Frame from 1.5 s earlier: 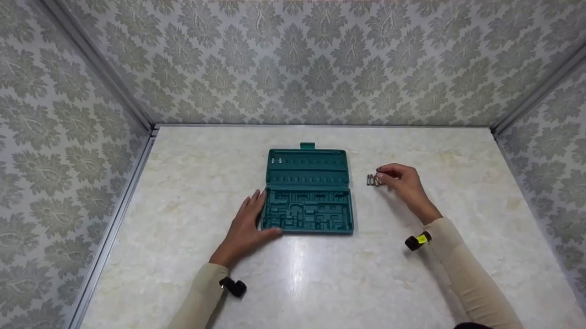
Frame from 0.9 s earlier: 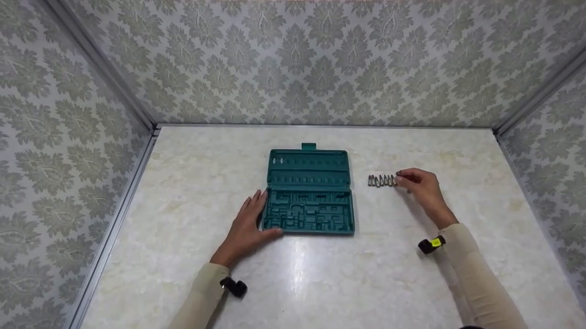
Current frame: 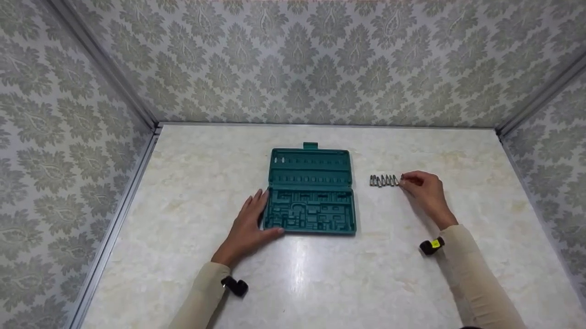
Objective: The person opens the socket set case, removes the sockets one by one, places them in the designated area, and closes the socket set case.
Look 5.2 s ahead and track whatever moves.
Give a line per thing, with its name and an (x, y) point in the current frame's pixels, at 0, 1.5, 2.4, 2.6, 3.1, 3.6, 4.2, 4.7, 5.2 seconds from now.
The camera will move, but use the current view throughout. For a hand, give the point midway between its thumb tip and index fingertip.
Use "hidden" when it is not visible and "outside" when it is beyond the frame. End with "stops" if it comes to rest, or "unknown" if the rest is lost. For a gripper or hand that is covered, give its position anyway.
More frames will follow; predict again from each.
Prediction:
right hand: (395, 178) (395, 174) (360, 176) (350, 176) (330, 168) (304, 165) (285, 159) (278, 158) (278, 157)

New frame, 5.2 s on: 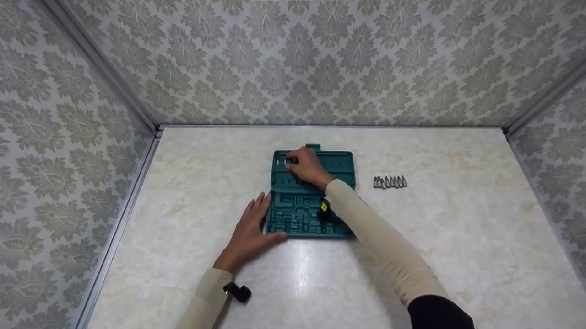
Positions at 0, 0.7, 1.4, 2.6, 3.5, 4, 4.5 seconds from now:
small metal bit socket: (286, 162) (286, 162) (286, 161) (285, 160) (316, 154) (347, 165) (374, 170)
right hand: (281, 159) (281, 159) (280, 157) (279, 159) (310, 154) (340, 164) (368, 168)

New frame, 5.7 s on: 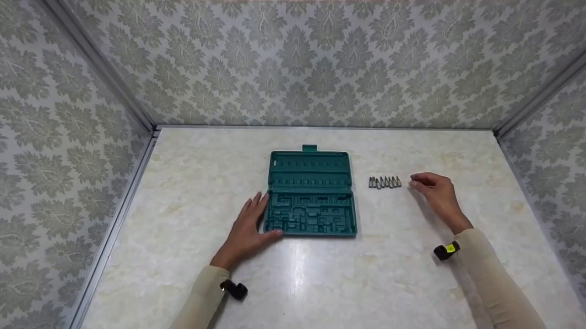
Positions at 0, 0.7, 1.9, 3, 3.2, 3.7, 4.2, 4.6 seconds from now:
right hand: (404, 178) (399, 179) (398, 175) (343, 171) (333, 170) (308, 166) (289, 165) (279, 163)

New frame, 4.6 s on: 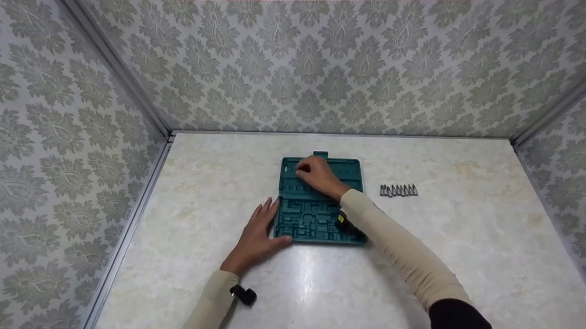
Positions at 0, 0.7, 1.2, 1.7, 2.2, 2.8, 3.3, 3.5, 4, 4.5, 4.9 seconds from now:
small metal bit socket: (286, 169) (286, 169) (287, 168) (287, 167) (294, 156) (318, 166) (348, 172) (360, 174) (394, 179) (419, 185) (424, 190)
right hand: (290, 169) (280, 168) (282, 168) (280, 166) (289, 156) (311, 166) (341, 171) (353, 174) (388, 177) (410, 182) (415, 188)

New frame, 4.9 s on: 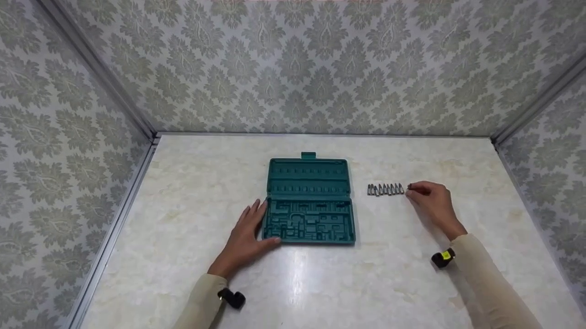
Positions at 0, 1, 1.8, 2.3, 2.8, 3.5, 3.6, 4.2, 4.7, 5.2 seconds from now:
right hand: (401, 187) (398, 186) (371, 170) (346, 166) (339, 161) (341, 156) (342, 155) (345, 153) (348, 158) (351, 172)

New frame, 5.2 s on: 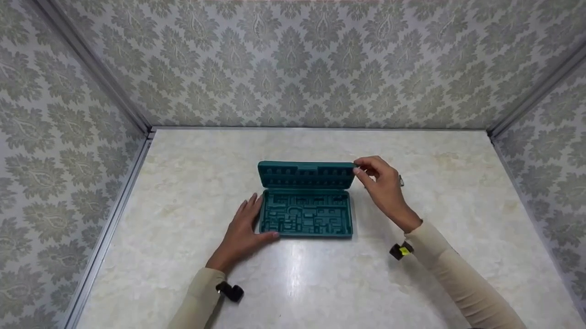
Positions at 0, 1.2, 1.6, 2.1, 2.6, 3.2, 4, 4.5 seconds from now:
left hand: (266, 211) (257, 202) (256, 193) (262, 195) (263, 201) (267, 202) stops
right hand: (348, 165) (347, 192) (345, 197) (345, 201) (345, 205) (344, 208) (345, 207) (324, 210)

